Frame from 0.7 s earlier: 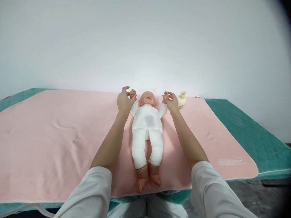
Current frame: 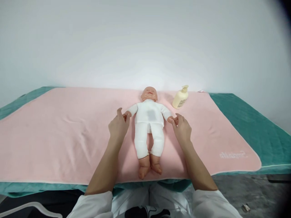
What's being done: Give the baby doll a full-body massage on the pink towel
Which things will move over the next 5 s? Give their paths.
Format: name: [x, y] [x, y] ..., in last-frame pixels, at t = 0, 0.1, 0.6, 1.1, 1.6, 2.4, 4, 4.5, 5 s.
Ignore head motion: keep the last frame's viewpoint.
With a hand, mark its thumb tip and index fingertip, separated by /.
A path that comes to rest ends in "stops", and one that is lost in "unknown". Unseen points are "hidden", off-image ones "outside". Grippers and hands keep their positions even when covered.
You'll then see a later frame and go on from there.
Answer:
left hand: [127, 115]/[121, 109] [127, 119]/[121, 114] [130, 125]/[127, 127] [122, 113]/[117, 107] [129, 89]/[126, 86] [133, 90]/[136, 93] [130, 124]/[128, 124] [127, 126]/[125, 124] [120, 106]/[118, 99]
right hand: [172, 120]/[175, 114] [172, 122]/[174, 118] [169, 127]/[171, 122] [179, 110]/[185, 104] [171, 88]/[170, 87] [165, 91]/[163, 93] [170, 128]/[173, 120] [172, 129]/[174, 121] [178, 107]/[182, 100]

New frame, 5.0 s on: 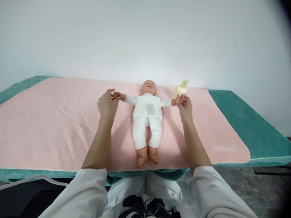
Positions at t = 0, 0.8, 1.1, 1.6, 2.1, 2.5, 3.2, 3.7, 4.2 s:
left hand: [119, 98]/[116, 91] [133, 83]/[133, 85] [135, 85]/[134, 89] [132, 82]/[129, 80] [124, 95]/[119, 93] [123, 109]/[119, 112] [127, 119]/[124, 123] [126, 117]/[123, 122] [123, 117]/[123, 120]
right hand: [177, 101]/[181, 95] [164, 85]/[163, 85] [165, 88]/[163, 88] [165, 85]/[167, 82] [171, 104]/[176, 96] [171, 113]/[174, 108] [170, 117]/[170, 116] [171, 117]/[171, 116] [173, 117]/[173, 115]

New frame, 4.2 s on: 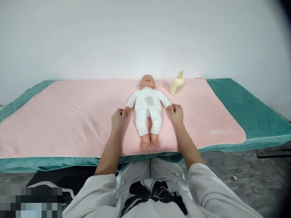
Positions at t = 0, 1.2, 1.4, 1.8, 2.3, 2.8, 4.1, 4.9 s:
left hand: [125, 110]/[126, 113] [122, 108]/[120, 109] [121, 103]/[122, 105] [117, 102]/[121, 103] [118, 103]/[120, 103] [120, 103]/[120, 103] [119, 103]/[120, 103] [122, 104]/[120, 103]
right hand: [171, 106]/[171, 105] [171, 107]/[177, 103] [174, 106]/[177, 104] [178, 104]/[178, 103] [180, 104]/[178, 102] [175, 103]/[177, 99] [175, 103]/[176, 100] [169, 105]/[172, 99]

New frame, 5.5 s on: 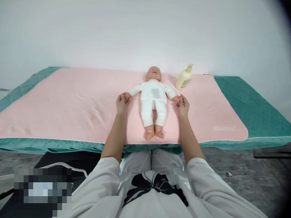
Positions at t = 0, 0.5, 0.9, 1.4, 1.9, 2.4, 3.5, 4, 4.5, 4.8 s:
left hand: [123, 94]/[126, 94] [128, 94]/[126, 94] [124, 93]/[126, 94] [125, 95]/[124, 94] [127, 93]/[126, 94] [124, 93]/[125, 94] [126, 94]/[126, 94] [124, 96]/[124, 94] [127, 96]/[125, 95] [125, 101]/[121, 98]

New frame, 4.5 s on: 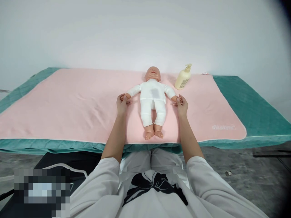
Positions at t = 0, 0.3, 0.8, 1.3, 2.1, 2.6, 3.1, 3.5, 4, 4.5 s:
left hand: [126, 96]/[124, 95] [124, 101]/[121, 98] [122, 113]/[121, 110] [137, 135]/[134, 133] [146, 135]/[141, 132] [140, 133]/[130, 127] [143, 118]/[135, 112] [147, 104]/[140, 99] [151, 104]/[144, 100] [149, 121]/[142, 117]
right hand: [178, 98]/[178, 94] [180, 96]/[183, 94] [181, 97]/[180, 96] [182, 97]/[180, 95] [179, 97]/[185, 95] [179, 97]/[187, 93] [171, 92]/[174, 86] [158, 96]/[156, 90] [157, 98]/[155, 94] [177, 92]/[184, 87]

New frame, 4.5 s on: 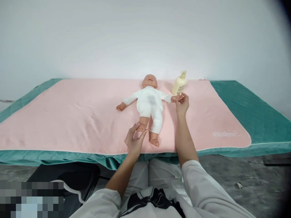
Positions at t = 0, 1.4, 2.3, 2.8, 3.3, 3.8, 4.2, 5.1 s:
left hand: [145, 129]/[138, 125] [142, 132]/[134, 125] [145, 118]/[138, 112] [142, 132]/[135, 127] [138, 144]/[133, 139] [138, 145]/[133, 140] [137, 143]/[132, 137] [141, 119]/[134, 114]
right hand: [174, 98]/[181, 93] [167, 101]/[170, 95] [158, 105]/[153, 102] [168, 102]/[173, 94] [173, 106]/[178, 100] [174, 106]/[179, 101] [173, 103]/[180, 96] [160, 107]/[154, 103]

